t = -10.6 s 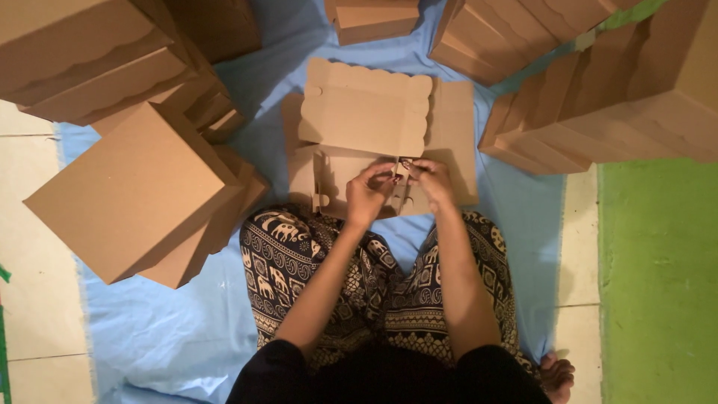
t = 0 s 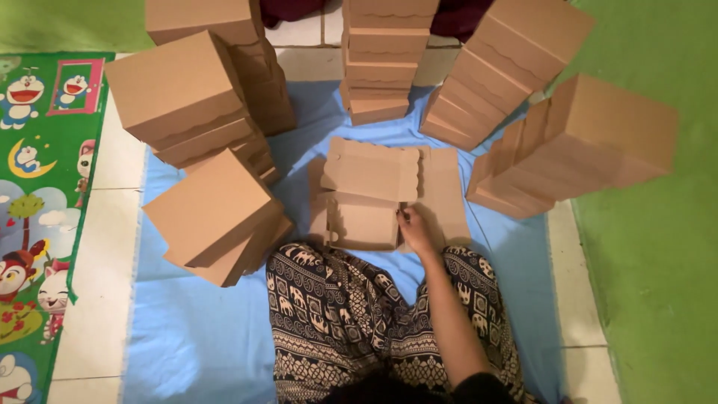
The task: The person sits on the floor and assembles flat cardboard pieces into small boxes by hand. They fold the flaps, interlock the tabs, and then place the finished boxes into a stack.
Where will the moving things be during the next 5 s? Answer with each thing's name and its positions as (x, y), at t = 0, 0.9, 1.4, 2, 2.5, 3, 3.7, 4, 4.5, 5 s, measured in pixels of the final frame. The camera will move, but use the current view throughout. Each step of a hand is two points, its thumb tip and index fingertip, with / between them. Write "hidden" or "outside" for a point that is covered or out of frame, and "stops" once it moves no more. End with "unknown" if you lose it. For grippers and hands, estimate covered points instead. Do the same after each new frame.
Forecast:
small brown cardboard box: (369, 195) (372, 200) (376, 194) (381, 205) (402, 212) (388, 209) (384, 202) (384, 201) (383, 203) (377, 202)
right hand: (398, 214)/(402, 212) (401, 228)/(418, 196) (403, 224)/(422, 196) (368, 212)/(362, 198) (373, 206)/(374, 198) (372, 208)/(370, 204) (364, 218)/(365, 212) (363, 218)/(364, 212) (354, 223)/(360, 207) (362, 221)/(357, 212)

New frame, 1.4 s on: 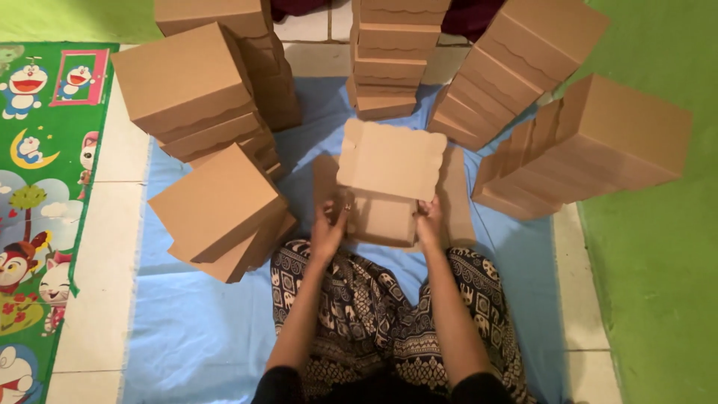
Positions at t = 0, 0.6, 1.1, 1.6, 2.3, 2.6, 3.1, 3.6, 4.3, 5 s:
small brown cardboard box: (387, 185) (392, 196) (413, 205) (399, 201) (395, 194) (395, 193) (393, 195) (387, 194) (389, 184) (385, 196)
left hand: (350, 209)/(335, 207) (353, 216)/(353, 210) (369, 221)/(369, 222) (351, 213)/(352, 214) (352, 209)/(352, 209) (351, 209)/(350, 209) (357, 211)/(354, 209) (358, 212)/(352, 207) (351, 202)/(352, 195) (376, 213)/(377, 209)
right hand: (413, 217)/(432, 188) (379, 203)/(374, 188) (384, 197)/(385, 189) (383, 199)/(381, 195) (374, 209)/(375, 204) (373, 209)/(374, 204) (364, 214)/(370, 199) (372, 212)/(367, 203) (433, 181)/(444, 167) (439, 191)/(439, 188)

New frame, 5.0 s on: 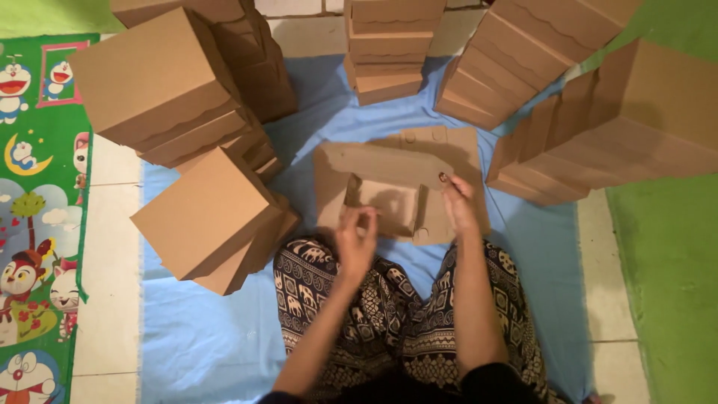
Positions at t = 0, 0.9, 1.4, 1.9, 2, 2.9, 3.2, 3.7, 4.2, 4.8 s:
small brown cardboard box: (386, 189) (379, 188) (378, 187) (376, 187) (376, 186) (375, 186) (388, 189) (395, 187) (408, 190) (410, 189)
left hand: (376, 212)/(377, 208) (420, 189)/(421, 181) (414, 193)/(421, 187) (415, 192)/(421, 185) (415, 192)/(421, 185) (415, 191)/(422, 183) (376, 192)/(371, 178) (350, 179)/(350, 170) (372, 186)/(377, 178) (374, 186)/(377, 181)
right hand: (444, 180)/(444, 176) (447, 179)/(452, 175) (438, 183)/(443, 181) (433, 188)/(439, 188) (433, 188)/(438, 187) (418, 188)/(428, 180) (438, 165)/(447, 161) (445, 164)/(461, 153) (399, 183)/(400, 184) (397, 185)/(402, 185)

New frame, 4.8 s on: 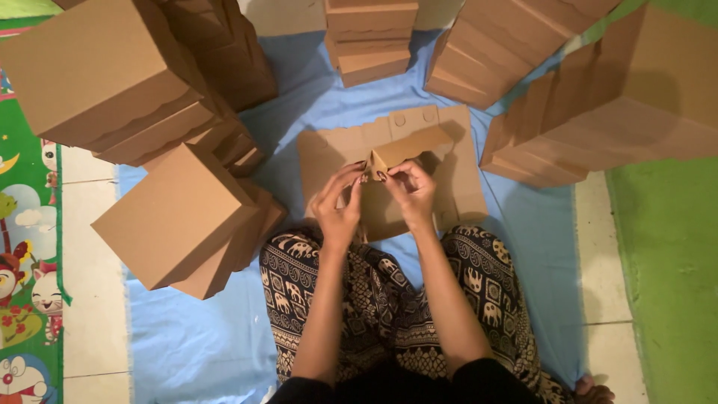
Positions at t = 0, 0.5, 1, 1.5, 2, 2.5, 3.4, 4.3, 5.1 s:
small brown cardboard box: (397, 180) (395, 184) (393, 185) (392, 186) (389, 185) (377, 181) (370, 176) (374, 180) (371, 172)
left hand: (358, 178)/(362, 173) (369, 183)/(370, 181) (371, 190)/(364, 176) (373, 193)/(364, 174) (376, 194)/(361, 159) (337, 176)/(338, 152) (328, 198)/(335, 176) (344, 204)/(329, 179) (352, 192)/(337, 185)
right hand: (384, 175)/(390, 174) (382, 180)/(389, 175) (385, 187)/(395, 168) (383, 186)/(391, 169) (376, 183)/(384, 173) (417, 168)/(421, 138) (404, 178)/(417, 165) (410, 175)/(422, 179) (401, 172)/(402, 171)

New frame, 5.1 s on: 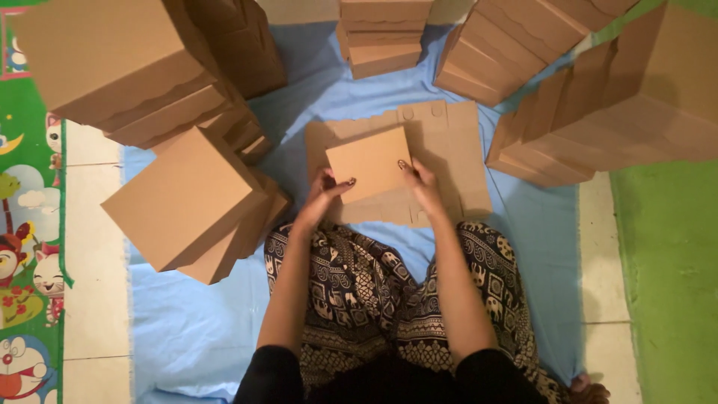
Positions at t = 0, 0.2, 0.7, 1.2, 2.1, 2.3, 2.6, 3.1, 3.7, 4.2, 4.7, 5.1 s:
small brown cardboard box: (370, 164) (367, 160) (405, 150) (476, 174) (405, 149) (349, 124) (331, 96) (330, 90) (334, 88) (351, 83) (335, 60) (336, 56)
left hand: (351, 184)/(335, 177) (345, 178)/(333, 174) (347, 181)/(319, 166) (359, 201)/(326, 172) (352, 191)/(328, 173) (340, 176)/(318, 162) (341, 179)/(322, 174) (345, 184)/(319, 167) stops
right hand: (400, 164)/(401, 164) (398, 165)/(407, 146) (432, 156)/(446, 149) (526, 185)/(523, 179) (442, 157)/(446, 153) (377, 121)/(388, 119) (354, 86)/(364, 92) (363, 86)/(361, 91) (361, 71)/(364, 79) (378, 74)/(380, 78) (348, 65)/(362, 69) (405, 50)/(414, 63)

